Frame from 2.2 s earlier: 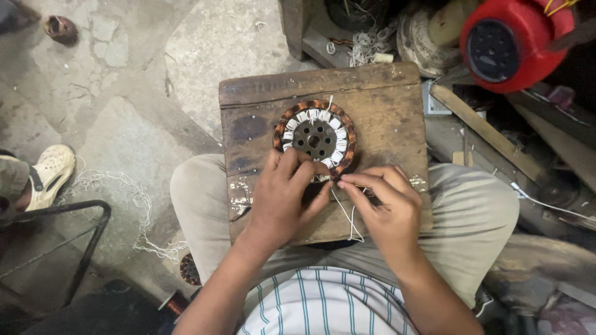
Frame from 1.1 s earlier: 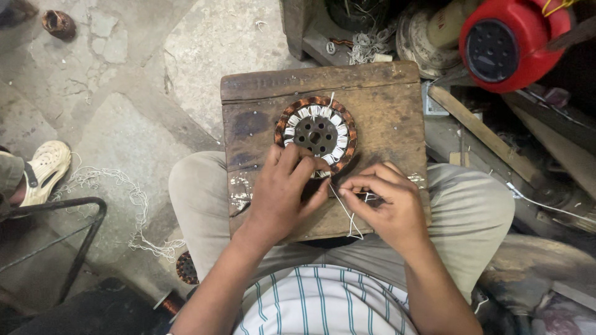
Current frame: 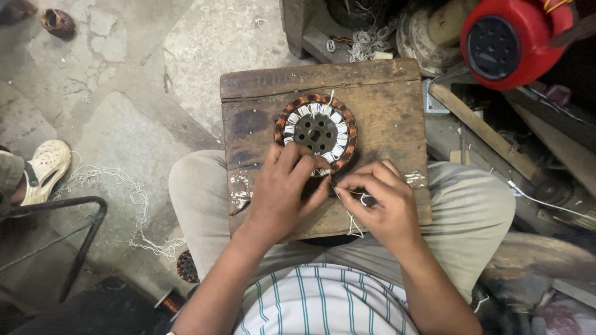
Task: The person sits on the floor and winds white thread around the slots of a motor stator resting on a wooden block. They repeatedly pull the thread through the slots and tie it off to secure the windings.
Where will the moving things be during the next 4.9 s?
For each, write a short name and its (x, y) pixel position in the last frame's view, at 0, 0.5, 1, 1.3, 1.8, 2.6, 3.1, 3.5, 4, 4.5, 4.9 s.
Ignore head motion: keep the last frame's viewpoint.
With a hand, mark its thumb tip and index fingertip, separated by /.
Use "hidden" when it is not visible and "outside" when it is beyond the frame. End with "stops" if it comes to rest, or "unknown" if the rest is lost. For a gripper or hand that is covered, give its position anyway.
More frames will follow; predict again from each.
white binding thread: (352, 220) (349, 214) (348, 214) (347, 214) (346, 214) (346, 214) (345, 214) (345, 227) (343, 200) (341, 214) (338, 214)
right hand: (342, 190)/(345, 183) (343, 190)/(344, 180) (347, 189)/(349, 180) (346, 192)/(348, 181) (347, 188)/(349, 177) (340, 185)/(358, 184) (332, 195)/(341, 193) (324, 213)/(331, 202) (324, 201)/(342, 181) (340, 167)/(340, 156) (357, 118)/(358, 121)

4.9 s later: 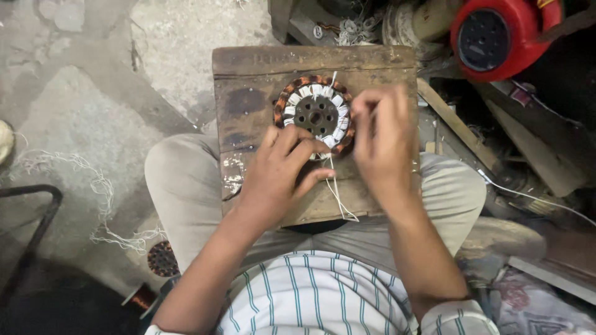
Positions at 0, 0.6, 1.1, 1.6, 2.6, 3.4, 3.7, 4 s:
white binding thread: (339, 197) (399, 223) (366, 225) (361, 216) (331, 148) (326, 158) (324, 156) (324, 152)
left hand: (332, 177)/(322, 149) (325, 167)/(321, 148) (324, 166)/(320, 149) (325, 161)/(324, 146) (322, 158)/(322, 147) (330, 161)/(334, 114) (301, 151)/(293, 85) (318, 157)/(331, 134)
right hand: (360, 103)/(362, 105) (547, 255)/(539, 260) (429, 280)/(424, 282) (439, 267)/(418, 243) (338, 152)/(347, 142) (328, 168)/(333, 159) stops

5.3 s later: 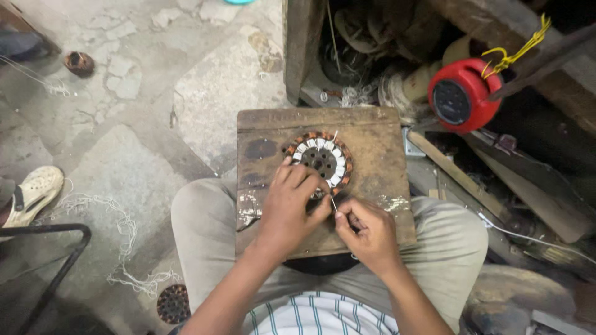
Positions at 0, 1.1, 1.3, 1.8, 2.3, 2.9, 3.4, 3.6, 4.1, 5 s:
white binding thread: (334, 205) (333, 205) (332, 208) (344, 215) (351, 238) (350, 235) (349, 239) (350, 238) (350, 244) (387, 262)
right hand: (338, 216)/(343, 217) (339, 215)/(338, 213) (337, 218)/(339, 215) (342, 219)/(351, 203) (363, 203)/(370, 194) (358, 212)/(364, 210) (348, 213)/(353, 207) (347, 213)/(352, 204) (332, 207)/(344, 192) (571, 301)/(570, 297)

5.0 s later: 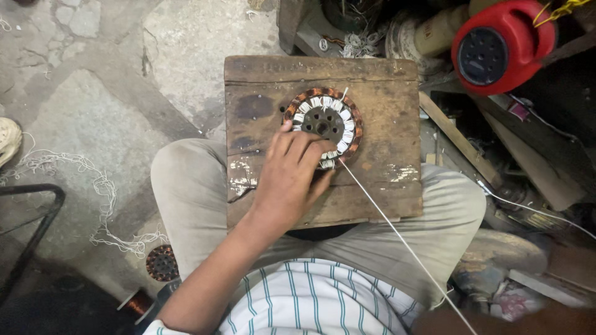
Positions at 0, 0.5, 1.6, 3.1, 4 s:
white binding thread: (402, 240) (404, 249) (350, 178) (355, 215) (354, 199)
left hand: (330, 173)/(331, 147) (337, 172)/(335, 166) (331, 176)/(340, 170) (331, 176)/(337, 168) (337, 176)/(335, 173)
right hand: outside (595, 306)/outside (362, 179)/(369, 181) (349, 196)/(349, 183) (357, 191)/(369, 161)

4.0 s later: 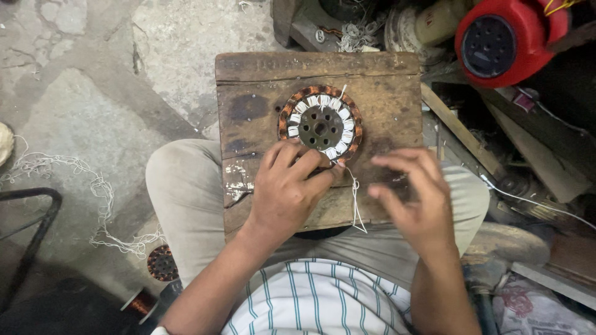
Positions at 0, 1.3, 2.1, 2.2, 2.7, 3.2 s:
white binding thread: (356, 200) (420, 236) (369, 196) (362, 191) (339, 172) (338, 172)
left hand: (337, 177)/(335, 174) (338, 173)/(332, 167) (327, 177)/(338, 169) (322, 181)/(337, 169) (324, 178)/(333, 168) (321, 172)/(321, 164)
right hand: (358, 191)/(371, 161) outside (400, 191)/(394, 161) (385, 180)/(381, 151) (342, 170)/(346, 163) (340, 176)/(343, 166)

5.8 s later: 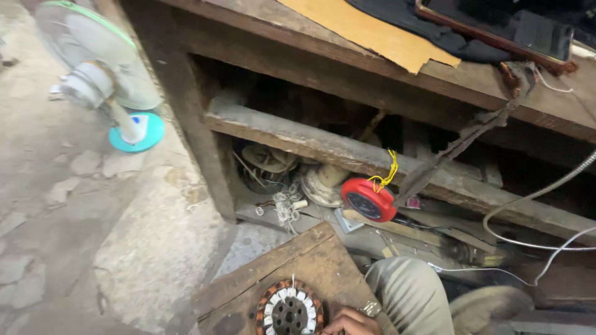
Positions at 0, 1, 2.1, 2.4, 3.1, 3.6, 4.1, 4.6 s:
white binding thread: hidden (321, 331) outside outside outside outside outside outside
left hand: (314, 330)/(311, 326) outside outside outside outside outside outside outside
right hand: (326, 332)/(328, 331) (324, 329)/(323, 320) (328, 326)/(327, 315) (335, 330)/(330, 322) outside outside outside outside

